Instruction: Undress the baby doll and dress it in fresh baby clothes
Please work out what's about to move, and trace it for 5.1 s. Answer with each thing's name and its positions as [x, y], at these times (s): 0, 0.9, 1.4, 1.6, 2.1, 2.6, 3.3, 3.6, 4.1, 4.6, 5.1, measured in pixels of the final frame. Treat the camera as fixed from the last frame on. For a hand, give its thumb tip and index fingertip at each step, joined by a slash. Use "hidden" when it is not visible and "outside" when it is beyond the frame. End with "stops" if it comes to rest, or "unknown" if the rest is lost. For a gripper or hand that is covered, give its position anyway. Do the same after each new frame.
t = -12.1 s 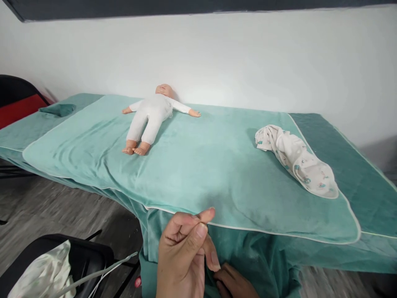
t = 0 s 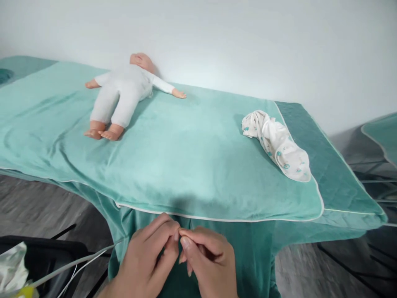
white baby shirt with patterned sleeves: [285, 151] [285, 151] [285, 151] [285, 151] [340, 104] hidden [194, 157] [193, 157] [198, 159] [197, 163] [182, 173]
white baby pants with teal print: [252, 124] [252, 124] [252, 124] [252, 124] [252, 124] [274, 172] [280, 171] [277, 171] [260, 178] [292, 182] [300, 182]
left hand: [174, 232]/[179, 247] [204, 181]/[194, 202] [223, 160]/[225, 167] [213, 164]/[210, 174] [214, 159]/[211, 163] [246, 177]/[257, 171] [153, 161]/[158, 160] [151, 157]/[157, 159] [169, 131]/[175, 128] [190, 139]/[179, 151] [198, 95]/[187, 132]
right hand: [184, 236]/[175, 235] [288, 166]/[282, 183] [260, 139]/[264, 126] [279, 136]/[292, 127] outside unknown

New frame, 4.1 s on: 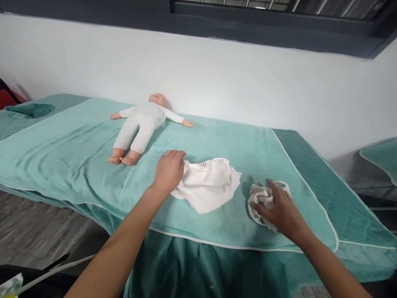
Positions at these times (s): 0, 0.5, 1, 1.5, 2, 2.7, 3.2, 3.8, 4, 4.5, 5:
white baby shirt with patterned sleeves: [206, 184] [205, 188] [200, 203] [196, 174] [223, 179] [208, 191] [212, 159] stops
white baby pants with teal print: [267, 204] [298, 210] [305, 210] stops
left hand: [181, 158]/[186, 156] [199, 166]/[188, 176] [215, 146]/[204, 168] [173, 151]/[179, 143] [153, 141]/[159, 134] [195, 161]/[193, 157] [197, 137]/[194, 136] [181, 141]/[181, 134] [165, 144]/[162, 137] [168, 143]/[164, 133] [173, 147]/[177, 143]
right hand: [254, 200]/[266, 179] [285, 198]/[286, 191] [203, 184]/[202, 170] [260, 140]/[252, 125] [289, 151]/[289, 136] [213, 169]/[215, 161] [224, 149]/[230, 137] [251, 149]/[256, 143] [263, 155]/[272, 156] [269, 154]/[272, 150] [268, 152]/[272, 155]

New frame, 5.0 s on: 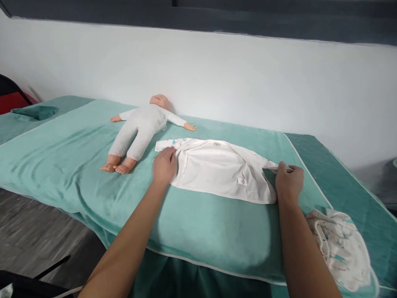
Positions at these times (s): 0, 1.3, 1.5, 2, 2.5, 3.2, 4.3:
left hand: [172, 154]/[177, 149] [178, 163]/[187, 161] [186, 169]/[192, 169] [185, 176]/[191, 175] [178, 170]/[184, 168] stops
right hand: [282, 163]/[286, 165] [265, 160]/[265, 152] [221, 164]/[221, 153] [210, 173]/[216, 161] [196, 150]/[205, 143] [200, 144]/[203, 141] [217, 150]/[222, 143]

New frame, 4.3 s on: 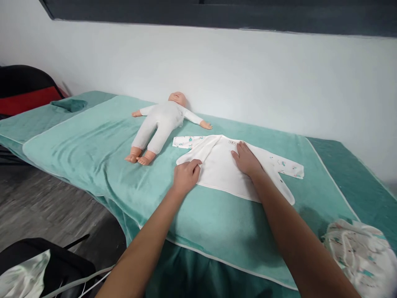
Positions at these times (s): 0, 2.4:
baby doll with white cloth body: [166, 117] [238, 162]
white baby shirt with patterned sleeves: [227, 168] [268, 181]
left hand: [194, 165]/[200, 164] [232, 164]/[229, 159]

